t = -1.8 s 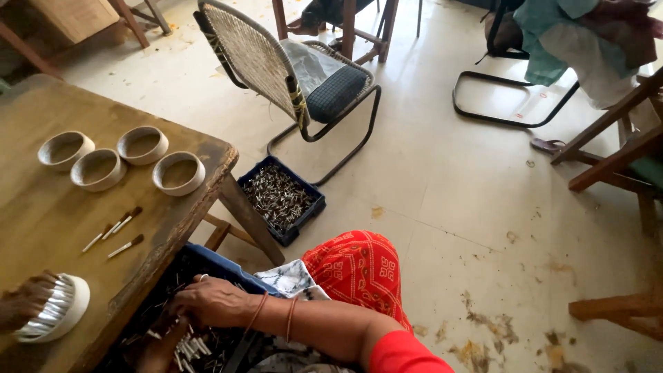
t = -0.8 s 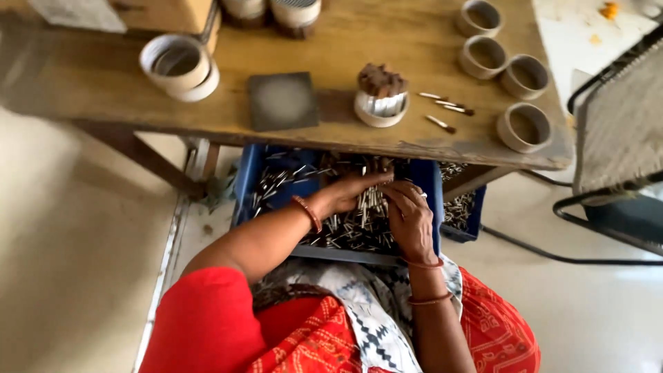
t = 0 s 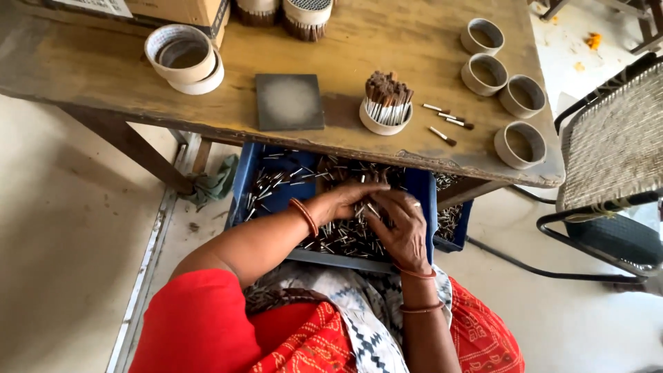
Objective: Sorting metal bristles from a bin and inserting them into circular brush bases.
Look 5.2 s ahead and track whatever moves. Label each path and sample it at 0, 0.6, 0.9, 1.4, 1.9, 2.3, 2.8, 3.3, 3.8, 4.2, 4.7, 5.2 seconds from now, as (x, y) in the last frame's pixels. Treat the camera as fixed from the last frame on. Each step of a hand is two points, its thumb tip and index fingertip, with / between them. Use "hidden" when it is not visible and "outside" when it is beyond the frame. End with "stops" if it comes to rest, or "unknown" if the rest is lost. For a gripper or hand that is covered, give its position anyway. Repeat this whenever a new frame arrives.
bunch of metal-ferruled brown bristles: (367, 205) (382, 196) (381, 193) (373, 201) (374, 205) (372, 193) (376, 198) (381, 202) (375, 194) (365, 183) (371, 183) (391, 199)
left hand: (387, 185)/(391, 193) (386, 212)/(391, 193) (386, 210)/(387, 196) (382, 217)/(385, 211) (387, 202)/(391, 193) (382, 180)/(385, 186) (391, 186)/(395, 196) (387, 217)/(396, 199) (377, 210)/(377, 197) (355, 200)/(351, 195) (362, 195)/(365, 186) (380, 216)/(387, 192)
right hand: (366, 216)/(377, 192) (401, 196)/(403, 187) (401, 198)/(405, 186) (362, 220)/(377, 178) (400, 200)/(400, 193) (376, 215)/(365, 201) (373, 213)/(383, 198) (367, 219)/(393, 175) (390, 203)/(395, 192) (387, 216)/(389, 204) (394, 209)/(403, 194) (423, 198)/(422, 195)

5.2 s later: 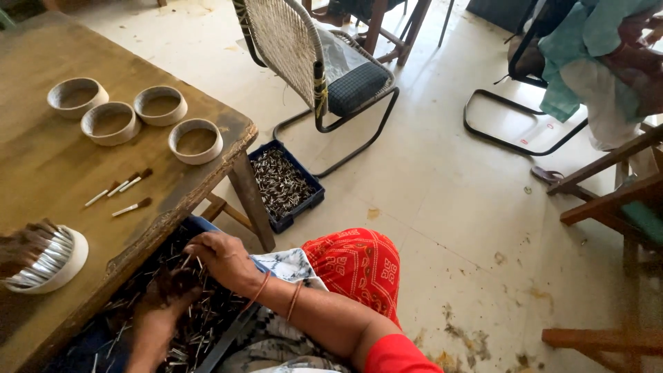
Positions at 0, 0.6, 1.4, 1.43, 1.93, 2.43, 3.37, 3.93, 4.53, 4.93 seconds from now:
bunch of metal-ferruled brown bristles: (178, 280) (160, 294) (153, 293) (151, 295) (171, 313) (168, 296) (151, 285) (156, 301) (157, 303) (180, 284)
left hand: (196, 293)/(179, 271) (181, 292)/(179, 276) (160, 287)/(165, 281) (157, 285)/(165, 281) (186, 332)/(193, 299) (189, 342)/(177, 311) (139, 284)/(150, 274) (172, 320)/(168, 288) (185, 303)/(185, 283) (189, 283)/(173, 263)
right hand: (188, 254)/(189, 251) (177, 278)/(175, 276) (183, 294)/(173, 289) (180, 300)/(167, 295) (183, 333)/(143, 294) (172, 304)/(154, 287) (180, 306)/(162, 300) (176, 335)/(149, 270) (179, 324)/(145, 288) (181, 275)/(178, 268)

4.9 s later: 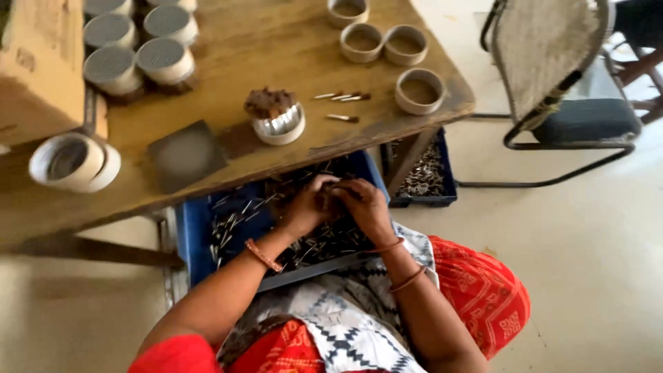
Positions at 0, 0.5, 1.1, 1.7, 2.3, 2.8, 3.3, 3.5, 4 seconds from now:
bunch of metal-ferruled brown bristles: (331, 198) (335, 197) (315, 197) (318, 199) (320, 205) (320, 202) (333, 199) stops
left hand: (337, 202)/(335, 178) (337, 201)/(336, 174) (330, 192)/(336, 187) (325, 184)/(334, 184) (340, 216)/(345, 204) (340, 215)/(343, 200) (343, 213)/(336, 181) (340, 212)/(333, 175) (340, 211)/(333, 172)
right hand: (338, 192)/(339, 185) (343, 188)/(340, 182) (311, 218)/(316, 180) (310, 218)/(303, 211) (314, 230)/(303, 186) (314, 229)/(305, 183) (341, 189)/(338, 184) (338, 190)/(335, 184) (343, 189)/(338, 187)

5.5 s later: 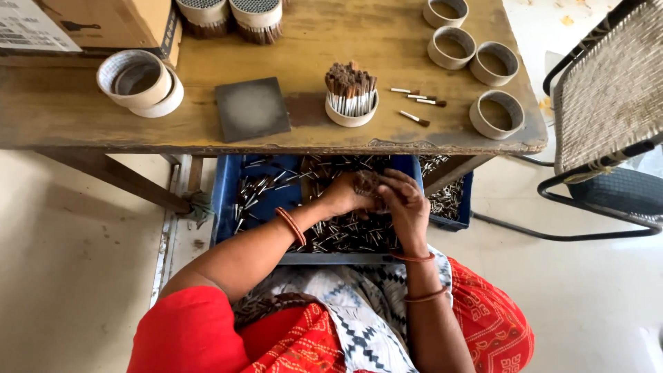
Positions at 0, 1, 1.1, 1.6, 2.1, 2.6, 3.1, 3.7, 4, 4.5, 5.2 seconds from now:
bunch of metal-ferruled brown bristles: (369, 186) (357, 177) (364, 184) (363, 179) (364, 188) (371, 185) (393, 193) (344, 88) (331, 85) (334, 87) hidden
left hand: (379, 204)/(382, 190) (372, 184)/(375, 179) (375, 195)/(376, 182) (378, 189)/(381, 178) (373, 205)/(374, 190) (366, 199)/(368, 155) (351, 204)/(356, 200) (346, 124)/(303, 32) (342, 112)/(299, 28) (347, 119)/(312, 23) (380, 245)/(398, 241)
right hand: (387, 187)/(389, 177) (373, 192)/(379, 185) (382, 187)/(386, 177) (398, 184)/(401, 179) (357, 213)/(359, 172) (361, 196)/(378, 164) (389, 193)/(398, 170) (339, 76)/(346, 75) (329, 89)/(329, 83) (322, 101)/(332, 36) (435, 188)/(422, 183)

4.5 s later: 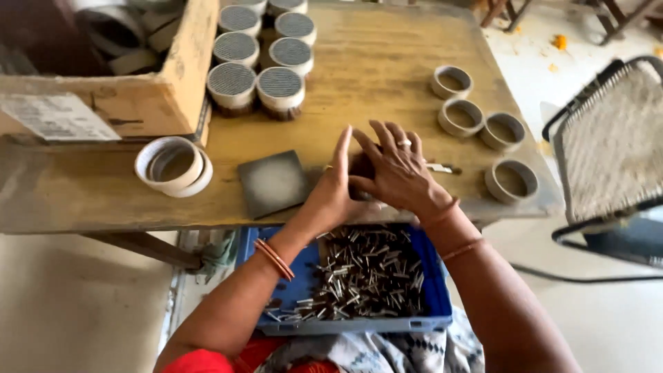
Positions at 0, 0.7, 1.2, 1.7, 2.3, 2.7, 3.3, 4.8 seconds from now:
bunch of metal-ferruled brown bristles: hidden hidden hidden (370, 240) (382, 258) (387, 253) (374, 246) (388, 251)
left hand: (376, 202)/(345, 123) (402, 310)/(421, 305) (382, 242)/(362, 207) (362, 249)/(360, 244) (382, 265)/(381, 264) (371, 261)/(371, 242) (364, 254)/(364, 243) (387, 262)/(387, 243)
right hand: (351, 184)/(360, 128) (459, 256)/(444, 250) (447, 257)/(439, 251) (437, 264)/(434, 257) (407, 260)/(407, 252) (401, 275)/(409, 248) (398, 271)/(405, 254) (391, 267)/(398, 243)

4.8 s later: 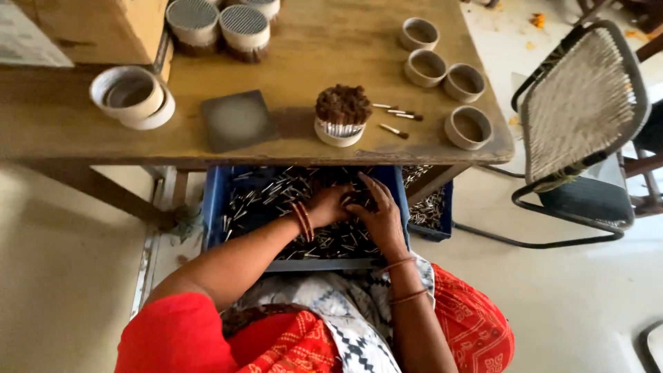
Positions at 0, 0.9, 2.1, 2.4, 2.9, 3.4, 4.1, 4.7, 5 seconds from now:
bunch of metal-ferruled brown bristles: (355, 196) (346, 191) (340, 192) (347, 187) (344, 194) (343, 196) (337, 208) (335, 197) (342, 190)
left hand: (356, 211)/(357, 193) (357, 208)/(354, 197) (354, 195)/(353, 192) (360, 202)/(359, 191) (347, 211)/(351, 199) (322, 206)/(326, 204) (332, 207)/(339, 200) (336, 187)/(344, 186) (354, 182)/(360, 190)
right hand: (354, 204)/(363, 181) (356, 207)/(353, 198) (360, 201)/(363, 196) (360, 195)/(366, 183) (363, 214)/(354, 199) (355, 208)/(360, 186) (342, 229)/(353, 193) (343, 223)/(338, 210) (341, 212)/(344, 200)

